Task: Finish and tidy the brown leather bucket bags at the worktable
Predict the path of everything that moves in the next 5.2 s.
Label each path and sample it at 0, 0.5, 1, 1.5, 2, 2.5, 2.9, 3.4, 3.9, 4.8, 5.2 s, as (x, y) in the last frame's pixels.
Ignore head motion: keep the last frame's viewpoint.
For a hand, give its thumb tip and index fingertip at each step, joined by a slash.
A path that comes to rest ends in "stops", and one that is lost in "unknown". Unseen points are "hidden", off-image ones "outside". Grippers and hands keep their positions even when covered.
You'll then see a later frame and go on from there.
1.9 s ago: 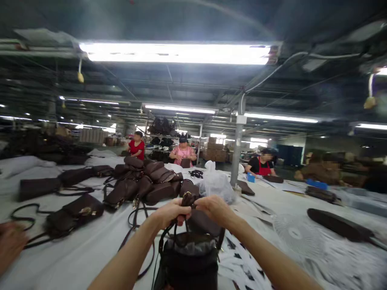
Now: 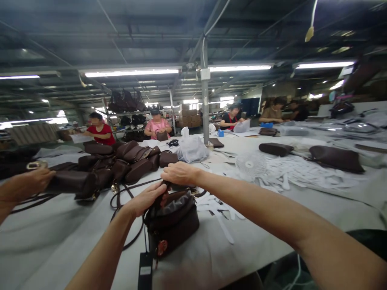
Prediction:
white plastic tie strip: (224, 227) (224, 227) (229, 232) (248, 236) (238, 242) (177, 193) (174, 209) (171, 203) (165, 208) (161, 199) (161, 203)
left hand: (171, 184)/(168, 193) (164, 184)/(158, 190) (167, 186)/(160, 192) (166, 187)/(159, 193) (166, 186)/(159, 193) (165, 191)/(165, 196) (165, 194)/(164, 176) (166, 192)/(163, 178) (166, 185)/(170, 192) (164, 193)/(169, 186) (166, 198)/(172, 190)
right hand: (167, 178)/(167, 179) (219, 199)/(223, 202) (227, 224)/(222, 220) (234, 229)/(236, 234) (223, 232)/(225, 241) (176, 195)/(177, 199) (167, 196)/(166, 196) (165, 182)/(165, 194) (169, 201)/(169, 203) (162, 194)/(167, 198) (163, 197)/(171, 202)

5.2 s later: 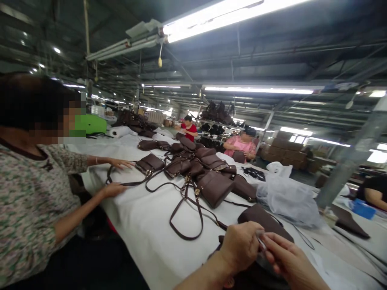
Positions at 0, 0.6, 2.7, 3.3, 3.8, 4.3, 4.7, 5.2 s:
brown leather bag with black hang tag and copper charm: (254, 275) (256, 283) (249, 258) (254, 279) (260, 274) (264, 276) (263, 276) (274, 279)
white plastic tie strip: (261, 242) (256, 240) (257, 237) (254, 228) (256, 221) (258, 206) (257, 215) (270, 227)
left hand: (256, 236)/(265, 233) (251, 232)/(262, 232) (251, 237)/(259, 237) (248, 230)/(255, 231) (254, 230)/(259, 231) (260, 233)/(272, 229) (257, 225)/(265, 206) (258, 281)/(274, 273)

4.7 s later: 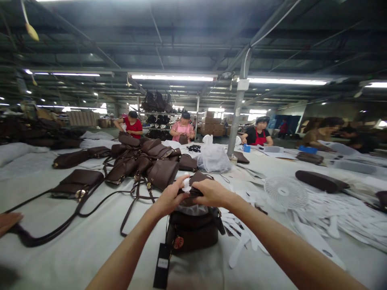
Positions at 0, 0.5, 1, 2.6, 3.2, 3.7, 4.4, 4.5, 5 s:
brown leather bag with black hang tag and copper charm: (195, 227) (201, 224) (202, 221) (189, 223) (189, 222) (197, 221) (200, 222) (200, 221) (204, 223)
white plastic tie strip: (186, 185) (194, 189) (199, 191) hidden hidden hidden hidden hidden hidden
left hand: (186, 193)/(190, 175) (193, 233)/(201, 219) (203, 232)/(205, 240) (179, 216)/(191, 217) (183, 220)/(182, 218) (192, 237)/(190, 226) (209, 235)/(198, 227) (211, 231)/(202, 222) (217, 226)/(209, 224)
right hand: (196, 200)/(193, 191) (202, 200)/(206, 201) (207, 203)/(210, 204) unknown

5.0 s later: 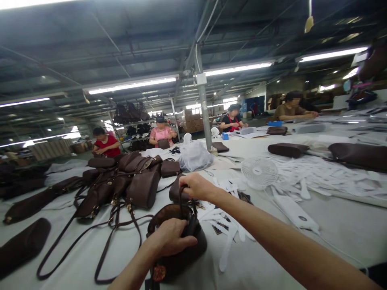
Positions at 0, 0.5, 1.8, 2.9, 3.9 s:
brown leather bag with black hang tag and copper charm: (178, 240) (176, 239) (184, 257) stops
left hand: (193, 238)/(187, 238) (192, 225)/(198, 220) (165, 226)/(167, 233) (163, 254)/(164, 242) (174, 246)/(177, 234)
right hand: (186, 190)/(181, 191) (207, 218)/(196, 210) (189, 246)/(193, 242) (175, 249)/(169, 237) (178, 231)/(182, 229)

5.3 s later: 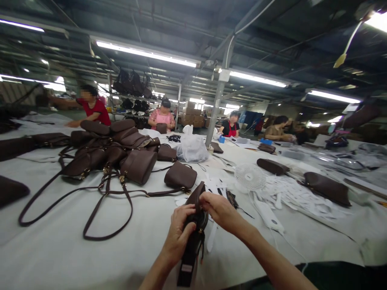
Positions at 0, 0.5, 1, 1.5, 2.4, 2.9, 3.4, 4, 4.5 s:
brown leather bag with black hang tag and copper charm: (195, 222) (201, 227) (199, 222) (199, 222) (187, 227) (179, 223) (233, 136) (236, 144) (236, 144)
brown leather bag with long strap: (181, 176) (181, 176) (181, 176) (181, 176) (181, 176) (181, 176) (181, 176) (179, 176) (173, 165)
left hand: (193, 223)/(197, 213) (191, 219)/(191, 206) (195, 225)/(194, 213) (196, 226)/(201, 217) (183, 231)/(183, 214) (174, 225)/(173, 213) unknown
right hand: (204, 204)/(202, 208) (200, 208)/(199, 205) (198, 204)/(202, 201) (195, 208)/(199, 208) (181, 221)/(184, 221) (195, 217)/(186, 197) (245, 140)/(245, 131) (194, 182)/(185, 176) (182, 154)/(180, 156)

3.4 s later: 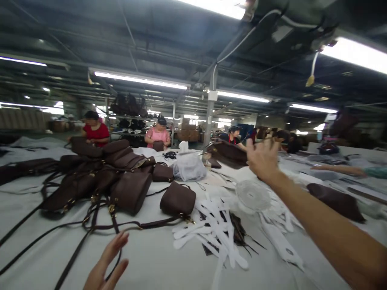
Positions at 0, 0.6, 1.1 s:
brown leather bag with black hang tag and copper charm: (230, 155) (234, 162) (234, 162)
brown leather bag with long strap: (178, 200) (175, 199) (169, 187)
right hand: (242, 159)/(241, 150) (194, 207)/(184, 200) (179, 175)/(177, 177)

